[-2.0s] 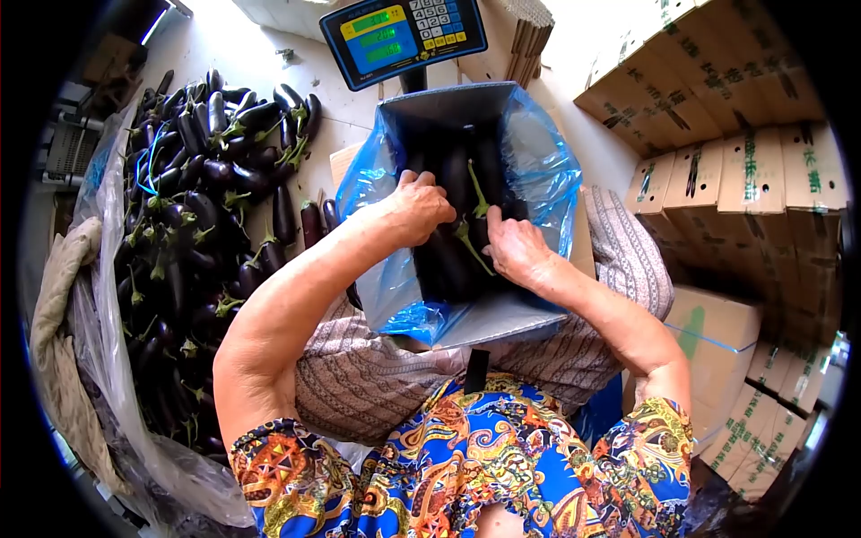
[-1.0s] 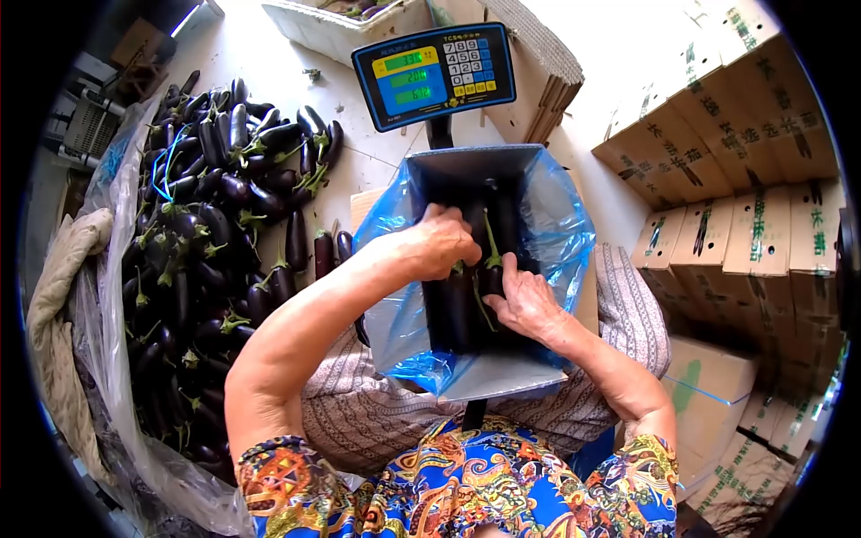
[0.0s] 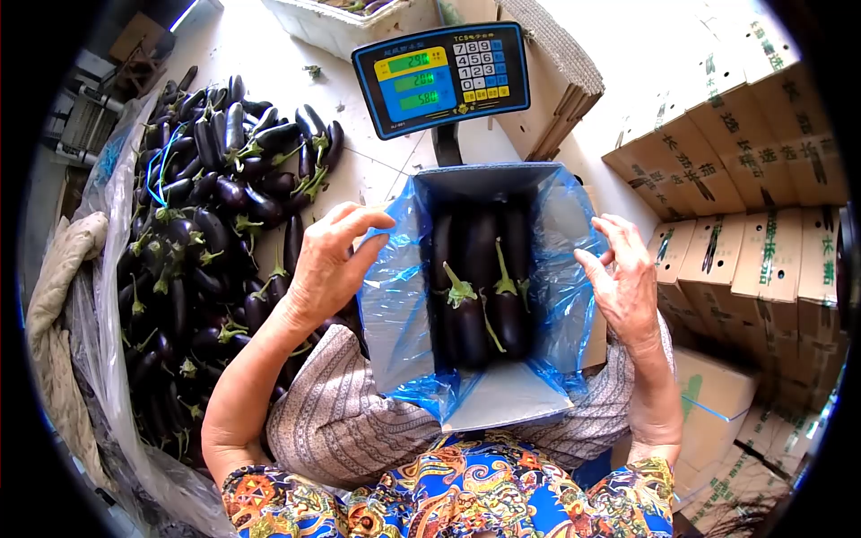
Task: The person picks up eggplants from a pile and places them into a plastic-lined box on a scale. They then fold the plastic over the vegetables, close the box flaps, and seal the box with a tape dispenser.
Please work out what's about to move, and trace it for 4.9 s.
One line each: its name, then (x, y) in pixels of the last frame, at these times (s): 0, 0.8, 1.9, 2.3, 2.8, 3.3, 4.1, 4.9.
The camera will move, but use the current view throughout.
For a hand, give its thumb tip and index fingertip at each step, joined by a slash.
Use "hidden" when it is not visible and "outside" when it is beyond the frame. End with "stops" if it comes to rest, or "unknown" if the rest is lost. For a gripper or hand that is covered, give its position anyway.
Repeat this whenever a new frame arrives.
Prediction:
thick dark eggplant with broad green cap: (465, 320) (465, 320) (284, 323) (336, 312) (515, 302) (518, 318) (509, 320) (509, 320)
purple eggplant with long green stem: (510, 316) (510, 316) (516, 328) (538, 334) (571, 345) (574, 347) (264, 338) hidden
left hand: (379, 241)/(386, 225) (417, 268)/(423, 249) (239, 254)/(253, 236) (254, 194)/(285, 155) (526, 210)/(538, 207) (511, 248)/(517, 223) (272, 322)/(257, 294) (396, 167)/(404, 158)
right hand: (583, 254)/(598, 221) (524, 285)/(531, 264) (515, 266)/(529, 264) (552, 277)/(567, 273) (601, 276)/(601, 287) (603, 270)/(599, 282) (588, 228)/(587, 214) (578, 160)/(569, 157)

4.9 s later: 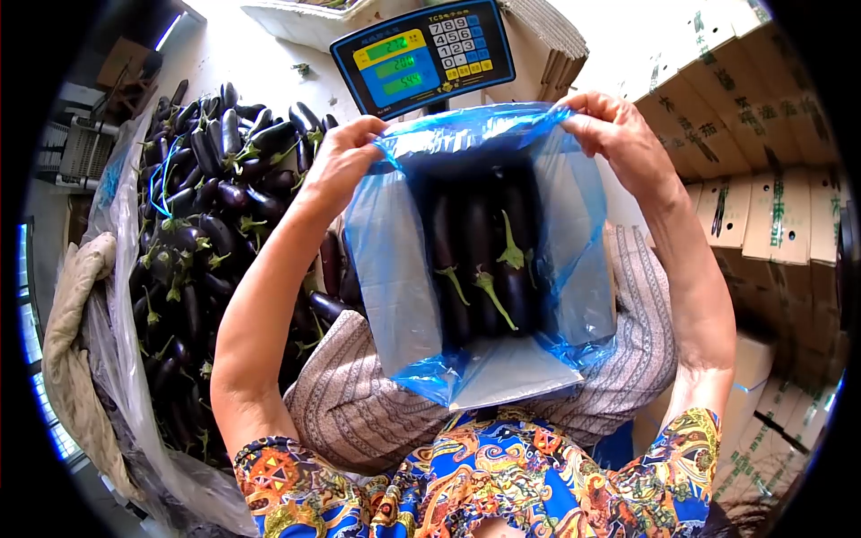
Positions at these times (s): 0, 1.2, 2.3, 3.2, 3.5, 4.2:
blue plastic liner bag: (479, 249) (493, 324) (499, 308) (524, 287) (499, 296) (494, 296)
left hand: (387, 148)/(396, 139) (418, 342)/(389, 285) (524, 351)/(524, 303) (483, 283)/(486, 271) (475, 298)/(483, 293) (475, 283)/(455, 263)
right hand: (567, 122)/(558, 120) (608, 329)/(596, 323) (515, 362)/(509, 286) (585, 282)/(591, 238) (554, 297)/(550, 292) (555, 364)/(541, 363)

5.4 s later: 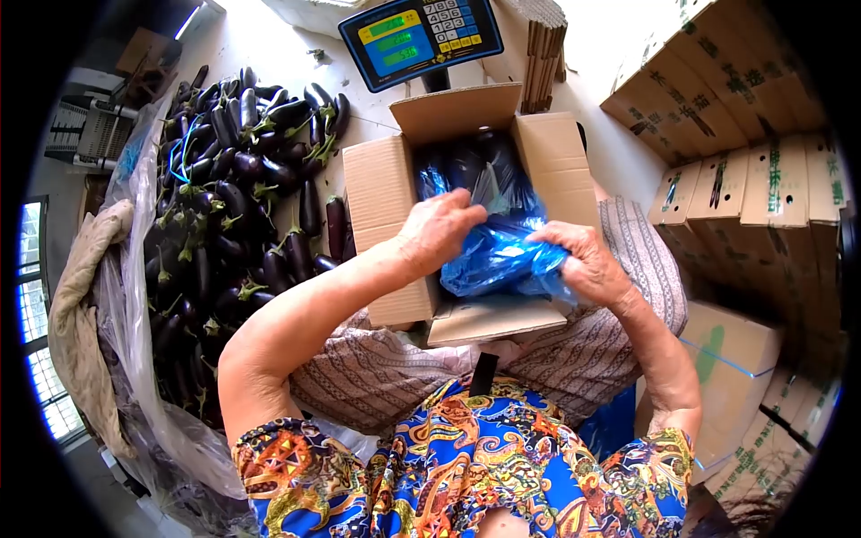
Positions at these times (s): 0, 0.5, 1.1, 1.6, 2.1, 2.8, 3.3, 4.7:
blue plastic liner bag: (491, 242) (496, 237) (467, 214) (460, 229) (469, 206) (477, 212) (482, 213) (455, 227)
left hand: (463, 224)/(476, 219) (449, 238)/(458, 230) (548, 242)/(556, 232) (524, 324)/(532, 303) (507, 247)/(517, 246) (501, 267)/(507, 258) (494, 237)/(491, 225) (470, 240)/(471, 164)
right hand: (550, 254)/(528, 243) (544, 216)/(546, 211) (481, 219)/(473, 221) (489, 260)/(482, 257) (482, 290)/(485, 281) (509, 201)/(494, 188) (514, 221)/(513, 212) (499, 344)/(488, 269)

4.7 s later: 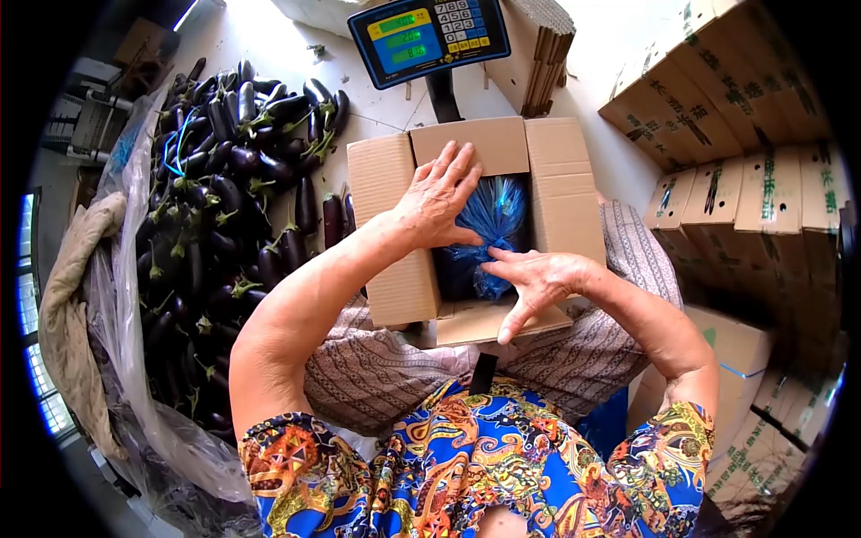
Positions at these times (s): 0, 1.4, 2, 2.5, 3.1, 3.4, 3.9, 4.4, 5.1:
brown cardboard box: (478, 229) (473, 220) (464, 222) (469, 197) (468, 194) (468, 195) (477, 196) (500, 211) (500, 210)
left hand: (474, 240)/(478, 165) (462, 262)/(476, 167) (456, 230)/(465, 155) (429, 132)/(408, 96) (474, 142)/(457, 99) (477, 137)/(462, 94) (479, 128)/(462, 97) (511, 131)/(500, 111) (517, 141)/(509, 112)
right hand: (506, 344)/(491, 269) (521, 227)/(534, 178) (490, 307)/(503, 233) (481, 293)/(489, 214) (475, 294)/(490, 214) (483, 292)/(490, 220) (617, 212)/(622, 181) (542, 169)/(562, 121) (537, 158)/(548, 122)

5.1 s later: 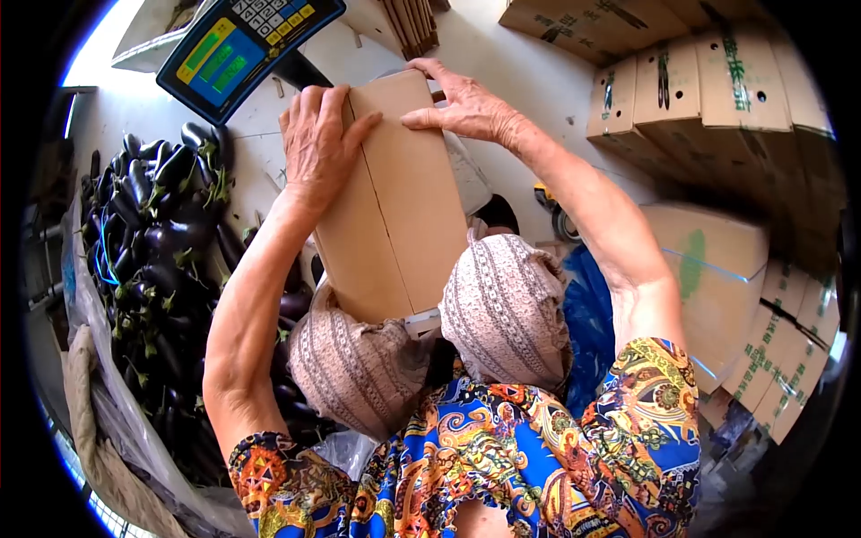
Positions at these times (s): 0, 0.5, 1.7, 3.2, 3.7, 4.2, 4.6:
brown cardboard box: (386, 199) (385, 200) (378, 202) (325, 212) (325, 212) (325, 212) (347, 199)
yellow tape dispenser: (556, 213) (556, 213) (479, 102) (350, 195) (319, 207) (376, 201) (383, 203)
left hand: (370, 114)/(348, 85) (360, 110)/(343, 91) (351, 108)/(329, 94) (246, 219)/(269, 219) (255, 217)/(266, 216) (268, 231)/(278, 238) (324, 206)/(323, 208)
right hand: (404, 123)/(410, 68) (461, 105)/(461, 67) (449, 177)/(455, 101) (357, 234)/(316, 184) (333, 248)/(289, 187) (386, 240)/(352, 175) (387, 236)/(356, 177)

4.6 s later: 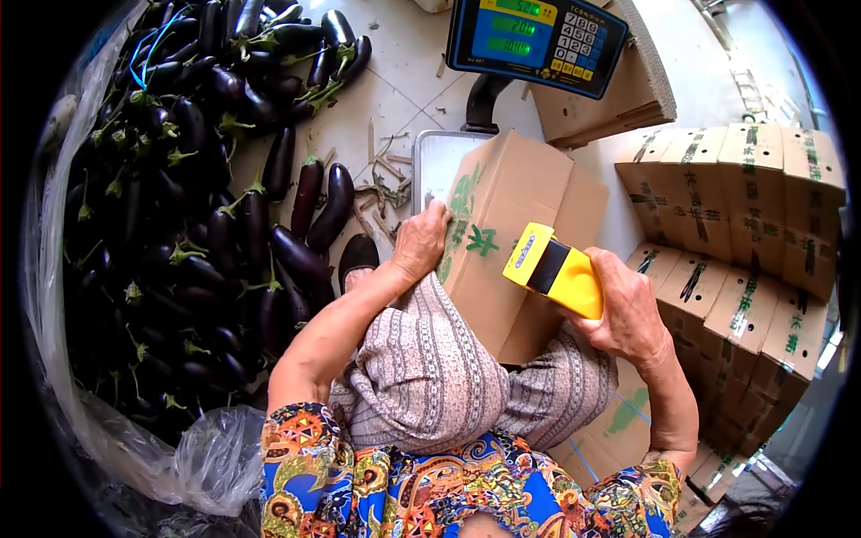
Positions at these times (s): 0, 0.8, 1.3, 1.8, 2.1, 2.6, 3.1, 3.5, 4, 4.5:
brown cardboard box: (518, 242) (545, 250) (542, 257) (547, 260) (546, 257) (508, 253) (513, 229) (500, 225) (497, 226) (496, 233)
yellow tape dispenser: (554, 272) (555, 274) (557, 274) (605, 298) (590, 292) (610, 297) (531, 240) (526, 239) (587, 281) (573, 280)
left hand: (448, 213)/(441, 213) (540, 153)/(539, 121) (565, 197)/(576, 158) (564, 197)/(579, 160) (571, 180)/(577, 143) (488, 216)/(508, 235) (470, 155)/(465, 149) (473, 161)/(453, 136) (471, 160)/(450, 140) (465, 155)/(466, 172)
right hand: (568, 305)/(587, 255) (575, 311)/(591, 260) (576, 310)/(594, 262) (614, 317)/(630, 285) (593, 310)/(607, 283) (607, 313)/(629, 285) (548, 281)/(572, 239) (556, 281)/(570, 234) (586, 301)/(606, 281) (573, 296)/(591, 275)

